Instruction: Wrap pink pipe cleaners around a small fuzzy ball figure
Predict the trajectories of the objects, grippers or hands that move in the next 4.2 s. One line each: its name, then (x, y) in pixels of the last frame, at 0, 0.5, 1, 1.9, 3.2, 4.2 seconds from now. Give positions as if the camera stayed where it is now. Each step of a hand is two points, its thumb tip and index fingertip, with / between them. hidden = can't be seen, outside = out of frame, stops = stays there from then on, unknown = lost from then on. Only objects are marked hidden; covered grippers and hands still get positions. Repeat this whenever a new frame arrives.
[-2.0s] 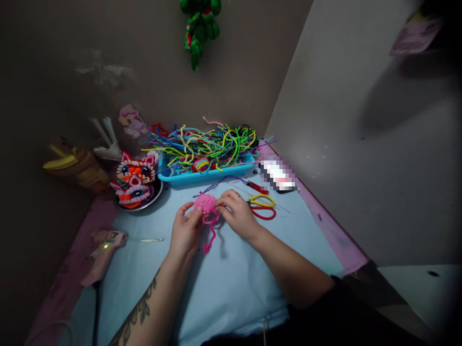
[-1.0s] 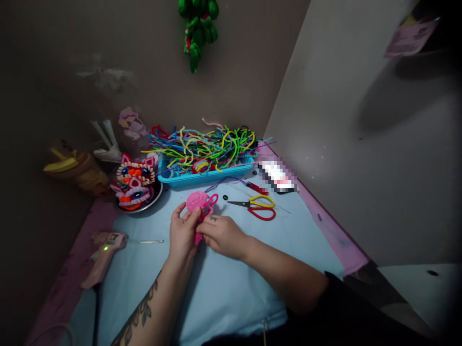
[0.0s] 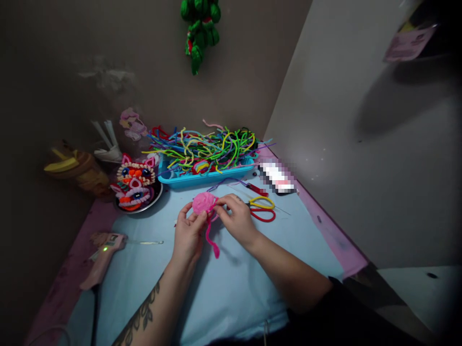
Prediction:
pink pipe cleaner ball figure: (204, 205) (206, 204) (206, 204) (194, 202) (206, 203) (208, 203)
right hand: (217, 205)/(213, 206) (218, 206)/(214, 201) (217, 208)/(213, 205) (205, 230)/(198, 227) (212, 210)/(214, 206) (216, 203)/(217, 204)

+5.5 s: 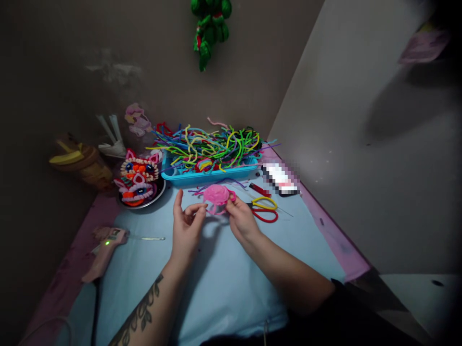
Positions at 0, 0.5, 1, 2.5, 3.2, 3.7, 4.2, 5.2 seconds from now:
pink pipe cleaner ball figure: (216, 197) (214, 197) (206, 198) (209, 205) stops
left hand: (206, 209)/(183, 192) (217, 214)/(200, 199) unknown
right hand: (225, 198)/(221, 196) (222, 202)/(223, 203) (218, 206)/(218, 201) (213, 213)/(210, 211) (213, 212)/(211, 211) (216, 207)/(215, 210) (218, 208)/(219, 209) (220, 208)/(219, 214)

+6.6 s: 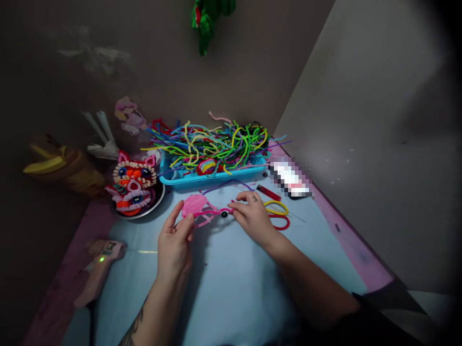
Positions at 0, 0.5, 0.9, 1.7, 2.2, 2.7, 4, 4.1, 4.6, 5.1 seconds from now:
pink pipe cleaner ball figure: (196, 208) (205, 213) (203, 214) (218, 217) (209, 216) (208, 215) (216, 215) (215, 214) (216, 214) (207, 213)
left hand: (197, 213)/(184, 201) (201, 216)/(192, 203) (202, 218)/(193, 205) (211, 222)/(206, 208) (210, 222)/(198, 209) (208, 219)/(197, 209) (219, 223)/(205, 210) (217, 223)/(204, 209) (221, 224)/(207, 210) (209, 220)/(196, 208)
right hand: (234, 209)/(227, 208) (242, 207)/(241, 205) (247, 208)/(245, 209) (229, 216)/(225, 214) (212, 240)/(206, 237) (212, 290)/(216, 307) (228, 220)/(223, 223) (226, 222)/(220, 222) (222, 220)/(224, 229) (217, 232)/(216, 227)

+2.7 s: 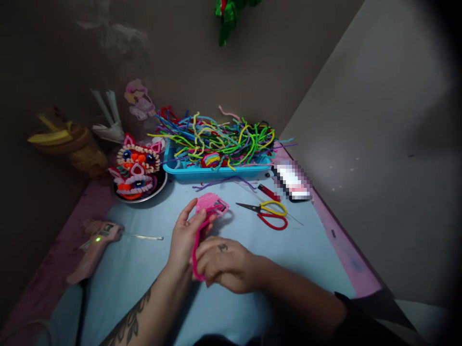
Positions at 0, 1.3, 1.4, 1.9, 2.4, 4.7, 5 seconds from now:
pink pipe cleaner ball figure: (209, 206) (217, 207) (216, 206) (218, 206) (209, 204) (222, 205) (224, 201)
left hand: (209, 210)/(197, 200) (220, 214)/(206, 201) (218, 214)/(205, 200) (222, 216)/(208, 201) (210, 211)/(197, 199) (215, 212)/(198, 197) (224, 218)/(207, 202)
right hand: (209, 276)/(212, 293) (228, 213)/(223, 215) (226, 215)/(220, 214) (223, 212)/(224, 222) (216, 223)/(216, 219) (228, 206)/(227, 205) (233, 202)/(234, 204)

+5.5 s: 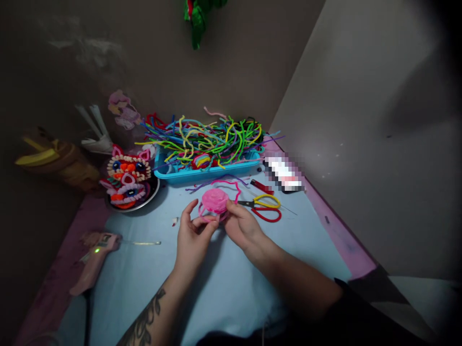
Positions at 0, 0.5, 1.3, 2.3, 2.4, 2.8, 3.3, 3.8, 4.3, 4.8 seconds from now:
pink pipe cleaner ball figure: (214, 203) (214, 205) (209, 218) (206, 215) (207, 215) (208, 215) (211, 208) (205, 207) stops
left hand: (218, 220)/(197, 201) (204, 213)/(195, 201) (218, 230)/(210, 201) (213, 221)/(205, 201) (213, 222)/(206, 202) (215, 225)/(208, 203) (209, 219)/(199, 198) (210, 216)/(198, 202) stops
right hand: (224, 200)/(223, 201) (226, 204)/(218, 201) (211, 221)/(214, 226) (217, 212)/(219, 209) (217, 212)/(219, 214) (216, 211)/(220, 209) (217, 210)/(223, 218) (213, 214)/(221, 200) (215, 213)/(213, 214) (215, 211)/(220, 206)

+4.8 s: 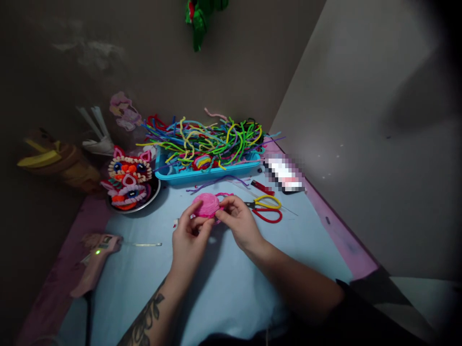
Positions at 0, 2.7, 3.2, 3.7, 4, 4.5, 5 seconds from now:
pink pipe cleaner ball figure: (206, 207) (221, 195) (221, 195) (213, 208) (208, 214) stops
right hand: (216, 211)/(221, 206) (229, 198)/(238, 197) (230, 198)/(238, 197) (221, 207)/(227, 203) (217, 211)/(222, 208) (217, 218)/(213, 219) (218, 216)/(217, 220)

